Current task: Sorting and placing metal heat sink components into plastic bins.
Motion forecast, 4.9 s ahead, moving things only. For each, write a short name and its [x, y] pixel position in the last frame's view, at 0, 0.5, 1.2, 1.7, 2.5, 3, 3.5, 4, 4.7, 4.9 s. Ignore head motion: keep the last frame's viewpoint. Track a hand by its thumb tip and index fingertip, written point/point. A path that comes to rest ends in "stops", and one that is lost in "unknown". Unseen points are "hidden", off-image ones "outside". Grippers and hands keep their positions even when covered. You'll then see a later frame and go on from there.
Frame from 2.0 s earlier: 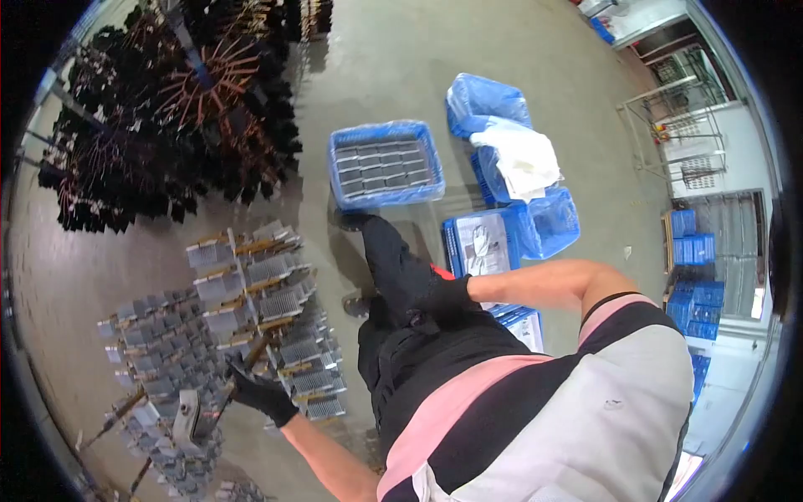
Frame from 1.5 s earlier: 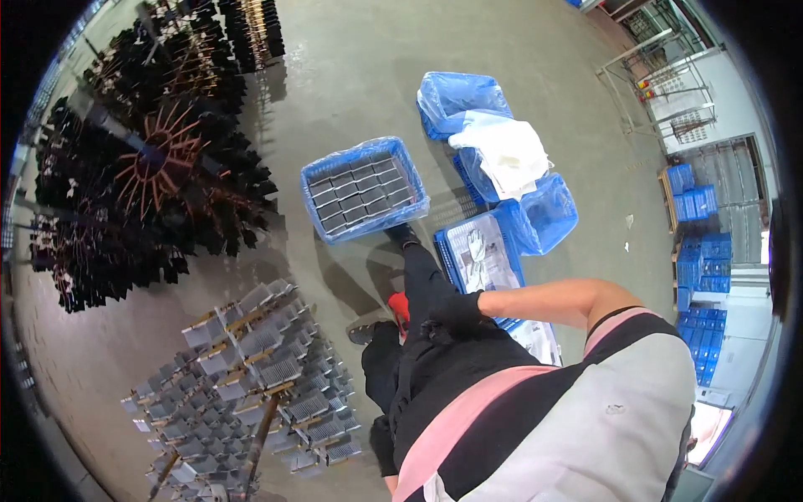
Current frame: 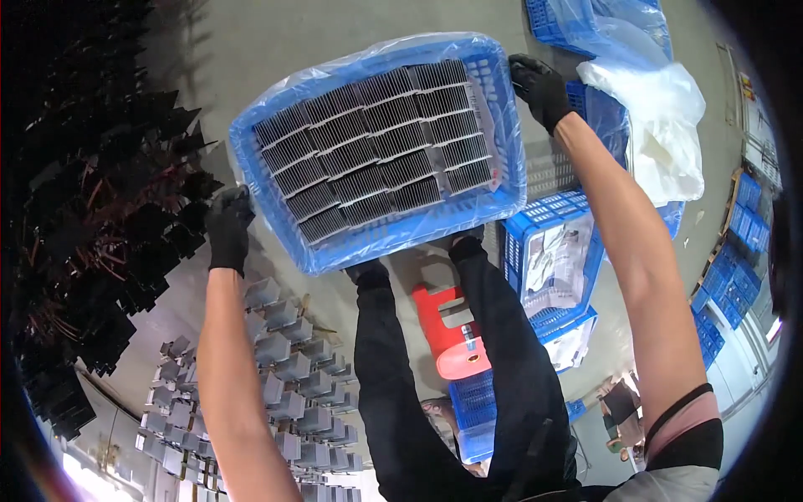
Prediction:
clear plastic liner bag: [379, 148] [385, 141] [371, 147] [381, 141] [395, 157] [396, 154] [396, 159] [404, 154] [381, 152] [389, 145]
left hand: [242, 192]/[244, 186] [254, 164]/[244, 161] [234, 157]/[223, 145] [310, 230]/[308, 225] [320, 262]/[308, 263] [325, 268]/[316, 260] [321, 276]/[320, 280] [330, 267]/[334, 267] [310, 183]/[314, 175] [351, 192]/[329, 172]
right hand: [516, 68]/[507, 59] [503, 60]/[499, 50] [518, 64]/[518, 45] [503, 168]/[488, 158] [507, 204]/[510, 208] [532, 183]/[524, 188] [508, 219]/[505, 211] [493, 156]/[485, 162] [478, 271]/[462, 233] [444, 170]/[441, 117]

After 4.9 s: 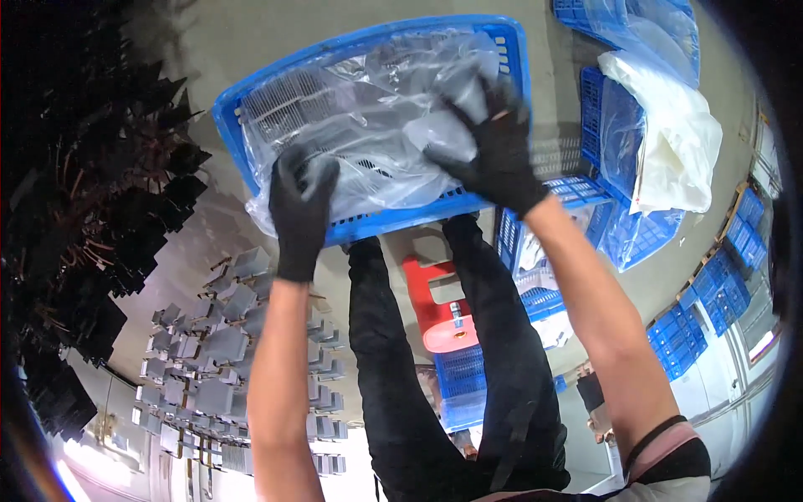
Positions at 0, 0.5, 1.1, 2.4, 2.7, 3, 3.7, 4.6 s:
clear plastic liner bag: [370, 128] [361, 132] [357, 120] [388, 112] [383, 109] [397, 103] [445, 218] hidden
blue perforated plastic crate: [630, 25] [630, 25] [630, 25] outside outside outside outside [397, 180]
translucent plastic liner bag: [642, 28] [642, 28] [642, 28] outside outside outside outside [371, 212]
left hand: [326, 175]/[303, 153] [286, 222]/[284, 212] [366, 143]/[345, 109] [353, 159]/[372, 114] [363, 165]/[376, 116] [387, 216]/[381, 172] [96, 253]/[72, 180] [308, 317]/[266, 308]
right hand: [431, 159]/[432, 100] [398, 192]/[381, 155] [380, 164]/[368, 135] [565, 50]/[564, 20] [564, 51]/[575, 38] [562, 36]/[577, 26] [692, 189]/[699, 158] [603, 221]/[610, 190]

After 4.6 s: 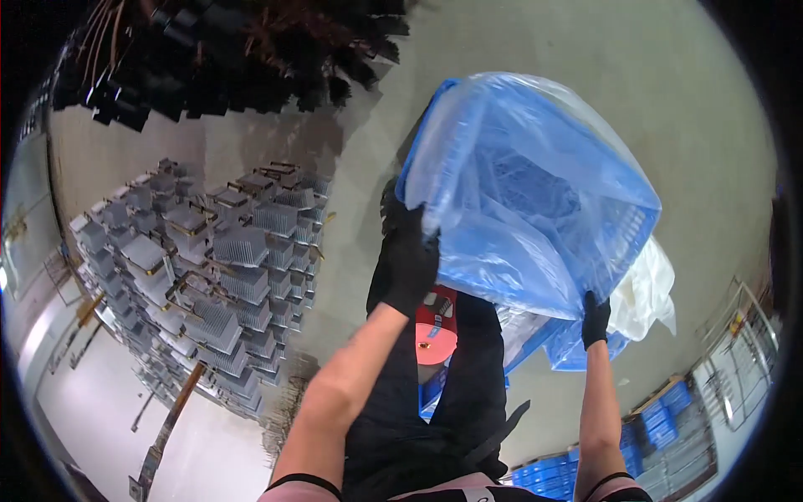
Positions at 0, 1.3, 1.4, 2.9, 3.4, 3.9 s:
blue perforated plastic crate: [527, 198] [528, 187] [527, 185] [506, 189] stops
translucent plastic liner bag: [527, 198] [519, 185] [518, 183] [473, 188] [505, 186] [498, 184]
left hand: [432, 231]/[419, 203] [434, 221]/[423, 188] [432, 219]/[422, 187] [417, 200]/[415, 185] [470, 219]/[467, 202] [480, 239]/[469, 221]
right hand: [586, 292]/[596, 281] [587, 289]/[592, 286] [586, 290]/[591, 287] [444, 114]/[446, 98] [456, 138]/[449, 116] [511, 137]/[513, 118]

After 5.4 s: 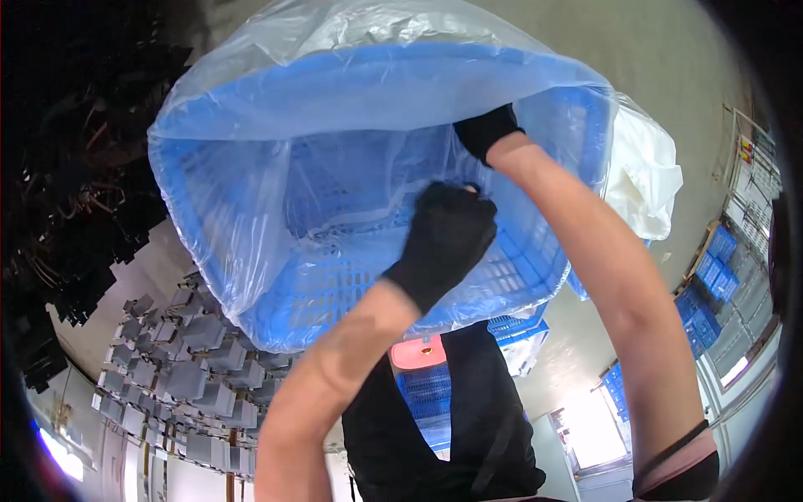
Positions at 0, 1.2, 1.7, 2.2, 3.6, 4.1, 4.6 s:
translucent plastic liner bag: [383, 176] [373, 185] [390, 168] [380, 218] stops
left hand: [486, 226]/[481, 207] [346, 154]/[324, 123] [416, 347]/[408, 323] [334, 432]/[325, 432] [208, 456]/[201, 451] [206, 447]/[201, 443] [203, 445]/[199, 442]
right hand: [449, 97]/[444, 83] [382, 150]/[381, 119] [417, 158]/[412, 117] [288, 424]/[254, 412] [195, 437]/[189, 429] [191, 429]/[191, 421] [187, 433]/[188, 419]

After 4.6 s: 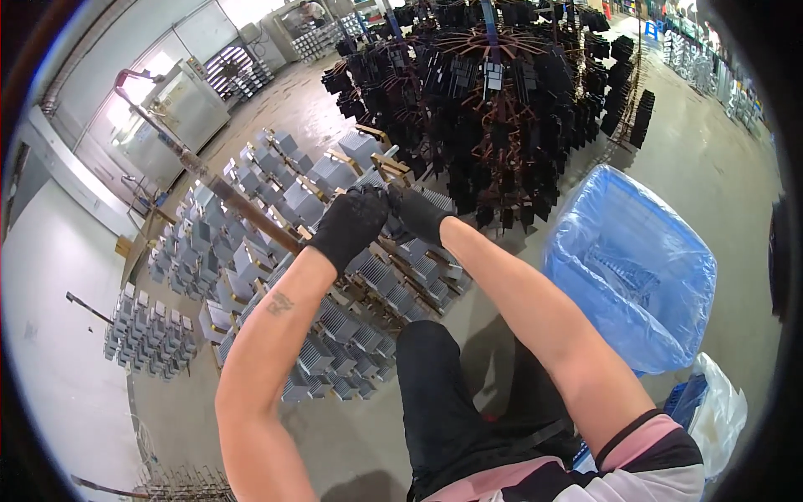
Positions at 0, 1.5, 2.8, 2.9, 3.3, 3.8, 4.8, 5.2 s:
translucent plastic liner bag: [631, 270] [631, 270] [631, 270] [631, 270] [631, 270] [631, 270] [606, 296] [603, 293]
silver finned heat sink: [380, 201] [614, 224] [592, 230] [589, 229] [588, 228] [597, 234] [591, 228] [592, 224]
left hand: [371, 207]/[377, 203] [595, 280]/[590, 237] [597, 330]/[618, 300] [597, 331]/[618, 301] [597, 334]/[618, 301] [613, 299]/[621, 278] [549, 299]/[539, 291] [549, 298]/[538, 290]
right hand: [383, 194]/[386, 205] [625, 258]/[632, 210] [602, 236]/[593, 221] [598, 233]/[592, 222] [592, 227]/[591, 218] [594, 269]/[587, 254] [591, 241]/[592, 236] [589, 227]/[590, 230]

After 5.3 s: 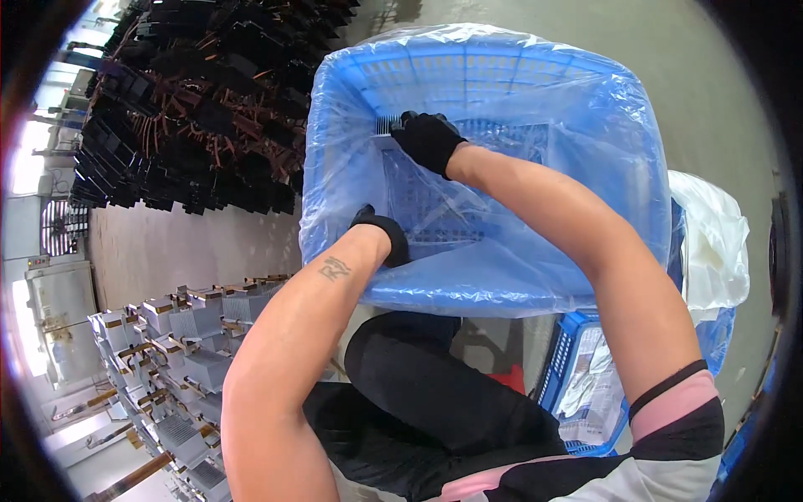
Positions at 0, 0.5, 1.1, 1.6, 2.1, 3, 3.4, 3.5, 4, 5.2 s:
silver finned heat sink: [394, 132] [393, 134] hidden hidden hidden hidden [373, 193] [373, 193] [373, 193] hidden
silver finned heat sink: hidden hidden outside outside outside outside [263, 484] [250, 412] [399, 148] hidden
left hand: [404, 263]/[388, 252] [396, 272]/[390, 243] [288, 474]/[289, 475] outside outside outside [326, 493]/[252, 469] [354, 473]/[253, 458] [326, 421]/[288, 416] outside
right hand: [394, 132]/[402, 129] [412, 138]/[391, 126] [246, 282]/[201, 259] [291, 468]/[276, 460] [302, 427]/[289, 418] [318, 478]/[291, 466] [307, 499]/[261, 445] [306, 436]/[253, 361] [419, 160]/[396, 135] [276, 330]/[248, 315]

